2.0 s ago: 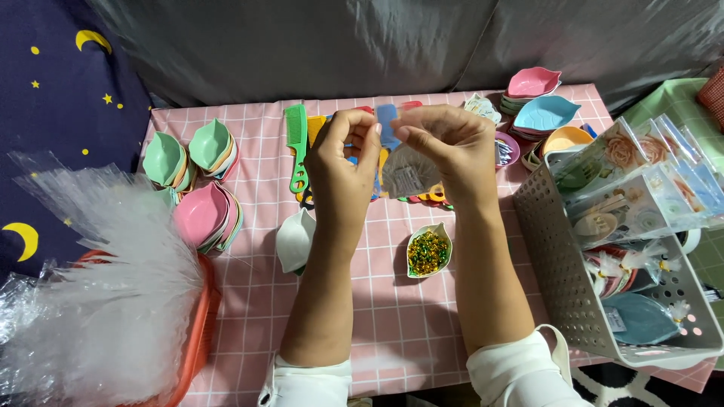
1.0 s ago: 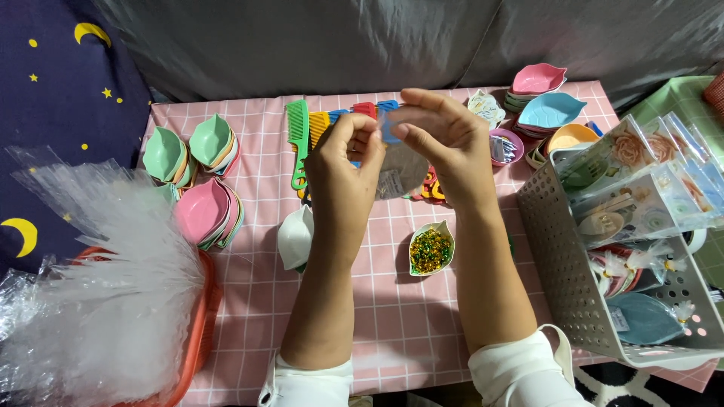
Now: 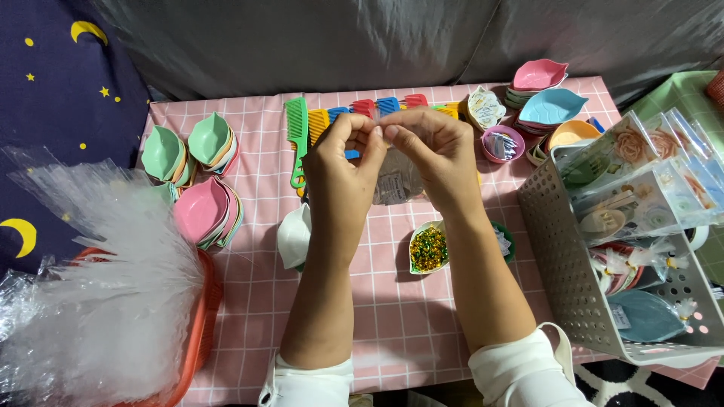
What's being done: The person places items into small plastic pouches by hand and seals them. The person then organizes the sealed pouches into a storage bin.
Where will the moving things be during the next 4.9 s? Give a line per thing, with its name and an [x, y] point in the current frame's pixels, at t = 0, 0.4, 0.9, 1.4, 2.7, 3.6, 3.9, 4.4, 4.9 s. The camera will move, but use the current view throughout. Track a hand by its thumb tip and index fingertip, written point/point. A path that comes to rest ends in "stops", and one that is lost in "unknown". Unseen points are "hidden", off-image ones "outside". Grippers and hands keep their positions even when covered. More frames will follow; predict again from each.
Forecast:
clear pouch with white leaf dish and label: [396, 177] [396, 184] [401, 174] [401, 165] [395, 174] [399, 149] [385, 155] [401, 170] [399, 187]
left hand: [373, 131]/[373, 134] [372, 131]/[372, 134] [383, 129]/[385, 129] [380, 125]/[378, 126] [376, 129]/[374, 133] [397, 128]/[396, 123] [395, 124]/[394, 114] [400, 129]/[428, 122] [406, 132]/[429, 130]
right hand: [381, 127]/[376, 118] [386, 127]/[387, 116] [396, 119]/[389, 118] [402, 116]/[394, 111] [393, 135]/[396, 119] [404, 127]/[405, 119] [398, 123]/[400, 120] [408, 124]/[411, 122] [413, 117]/[413, 114]

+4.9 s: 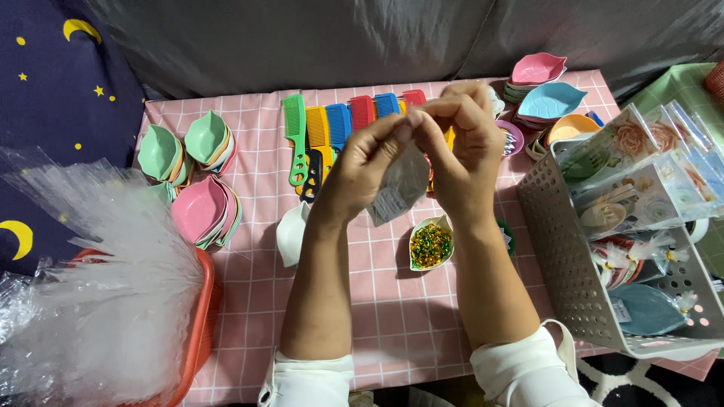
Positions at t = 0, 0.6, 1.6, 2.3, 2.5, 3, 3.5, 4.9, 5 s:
clear pouch with white leaf dish and label: [399, 183] [354, 158] [373, 168] [383, 169] [381, 168] [385, 171] [427, 203] [420, 178] [418, 179]
left hand: [406, 128]/[429, 125] [311, 98]/[340, 112] [342, 102]/[370, 122] [357, 105]/[386, 126] [355, 106]/[384, 126] [365, 109]/[394, 132] [447, 139]/[455, 159] [422, 174]/[421, 177] [420, 170]/[419, 175]
right hand: [413, 112]/[413, 108] [389, 151]/[376, 129] [443, 226]/[448, 222] [416, 218]/[421, 216] [411, 216]/[415, 213] [435, 212]/[435, 210] [446, 137]/[461, 146] [424, 164]/[424, 163] [420, 167]/[422, 166]

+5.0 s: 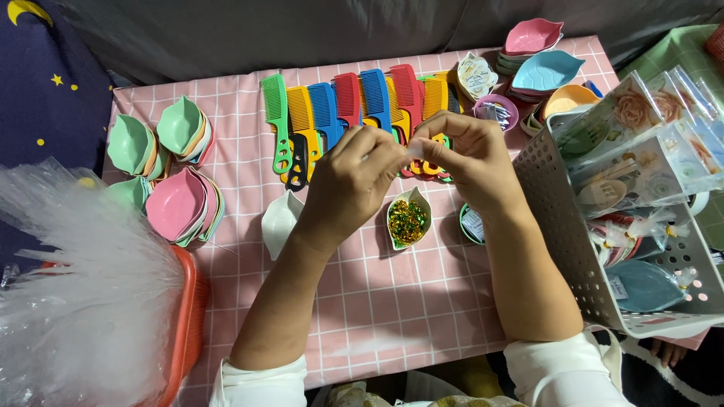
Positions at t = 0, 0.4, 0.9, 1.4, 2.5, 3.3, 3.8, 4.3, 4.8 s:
clear pouch with white leaf dish and label: [405, 164] [376, 188] [398, 186] [388, 182] [418, 189] [415, 198] [412, 217] [404, 207] [413, 207]
gold twist tie: hidden [390, 154] [390, 139] [389, 142] [417, 155] [410, 162] [405, 167] [407, 151] [424, 158]
left hand: [406, 154]/[405, 161] [382, 139]/[384, 158] [384, 141]/[393, 156] [372, 142]/[386, 133] [402, 171]/[413, 160] [394, 178]/[418, 175] [394, 158]/[327, 98] [409, 160]/[403, 144] [421, 167]/[420, 155]
right hand: [407, 151]/[410, 150] [389, 172]/[393, 163] [390, 149]/[395, 144] [395, 147]/[394, 144] [430, 153]/[424, 154] [418, 172]/[413, 157] [414, 170]/[405, 165] [405, 154]/[399, 149] [430, 145]/[428, 139]

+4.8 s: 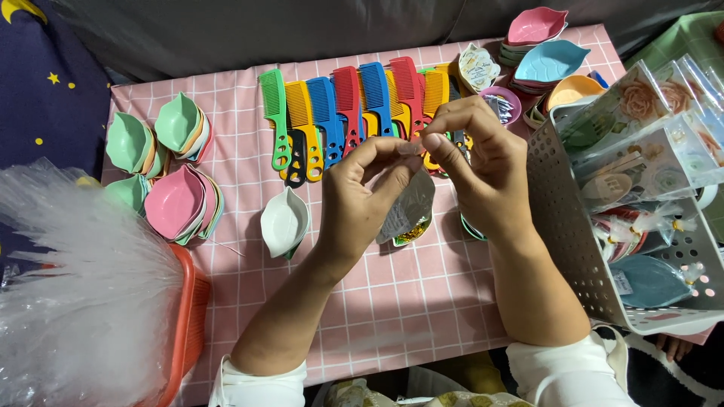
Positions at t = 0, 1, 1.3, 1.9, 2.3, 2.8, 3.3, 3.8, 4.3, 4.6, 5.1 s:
clear pouch with white leaf dish and label: [408, 203] [404, 191] [374, 177] [347, 232] [334, 232] [334, 232] [334, 232] [348, 247] outside [694, 271] [648, 281]
gold twist tie: [421, 153] hidden hidden [330, 200] [332, 198] [332, 198] [332, 198] hidden hidden hidden [688, 251]
left hand: [418, 162]/[417, 150] [415, 158]/[413, 150] [367, 126]/[366, 125] [308, 177]/[321, 168] [310, 211]/[299, 181] [309, 213]/[298, 181] [298, 207]/[289, 171] [253, 205]/[255, 175] stops
right hand: [427, 139]/[425, 133] [411, 138]/[411, 131] [385, 159]/[388, 116] [354, 202]/[354, 195] [318, 262]/[332, 204] [312, 272]/[333, 207] [326, 225]/[335, 184] [334, 215]/[342, 208] outside outside [669, 273]/[710, 235]

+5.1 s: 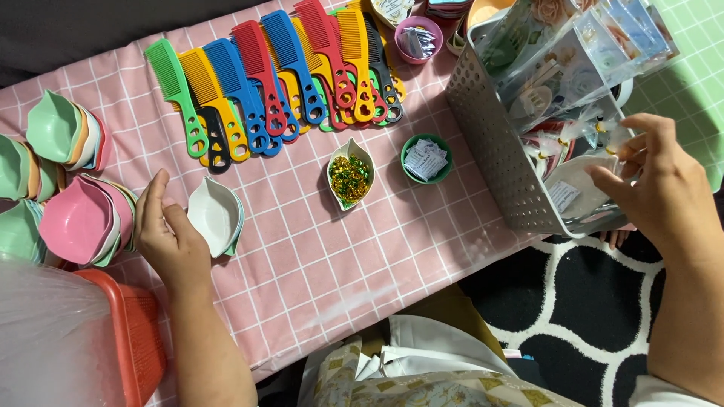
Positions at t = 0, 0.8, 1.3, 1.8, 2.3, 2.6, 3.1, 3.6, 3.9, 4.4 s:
clear pouch with white leaf dish and label: [580, 187] [563, 181] [579, 184] [579, 184] [574, 186] stops
gold twist tie: [611, 150] [601, 151] [595, 152] [595, 152] [592, 155] [591, 158] [589, 162] hidden hidden hidden
left hand: [164, 204]/[162, 172] [168, 207]/[171, 175] [169, 205]/[174, 176] [171, 206]/[177, 177] [173, 204]/[179, 177] [175, 203]/[182, 177] stops
right hand: [597, 175]/[628, 130] [577, 183]/[582, 188] [579, 183]/[624, 158] [574, 221]/[597, 153] [618, 171]/[614, 178] [625, 156]/[621, 158] [588, 166]/[611, 178] [564, 202]/[586, 170] [575, 212]/[573, 175] [612, 190]/[578, 164]

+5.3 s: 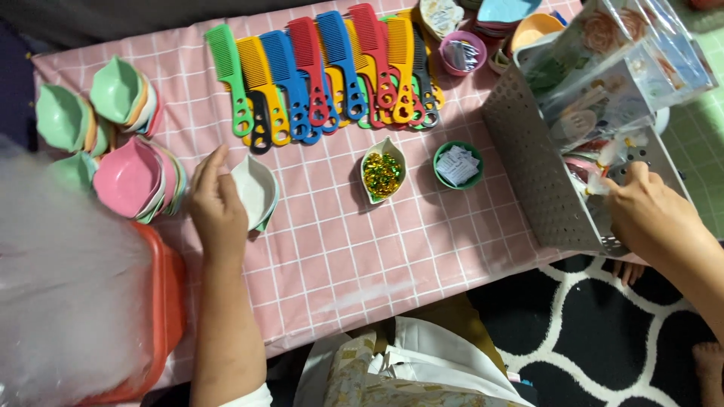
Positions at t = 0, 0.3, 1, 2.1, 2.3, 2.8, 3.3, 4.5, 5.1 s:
white leaf-shaped dish: [253, 192] [253, 192] [253, 192] [254, 191] [258, 163] [320, 121] [324, 143] [333, 162] [331, 162]
empty clear plastic pouch: hidden hidden hidden [307, 253] [317, 249] [318, 222] [326, 213] [325, 225] [323, 225]
left hand: [221, 175]/[227, 146] [273, 220]/[270, 185] [98, 374]/[105, 375] [273, 262]/[270, 252] [288, 236]/[288, 229] [292, 179]/[292, 174] [319, 164]/[299, 143] [315, 169]/[320, 163] [314, 168]/[321, 161]
right hand: [638, 205]/[609, 190] [630, 218]/[625, 199] unknown

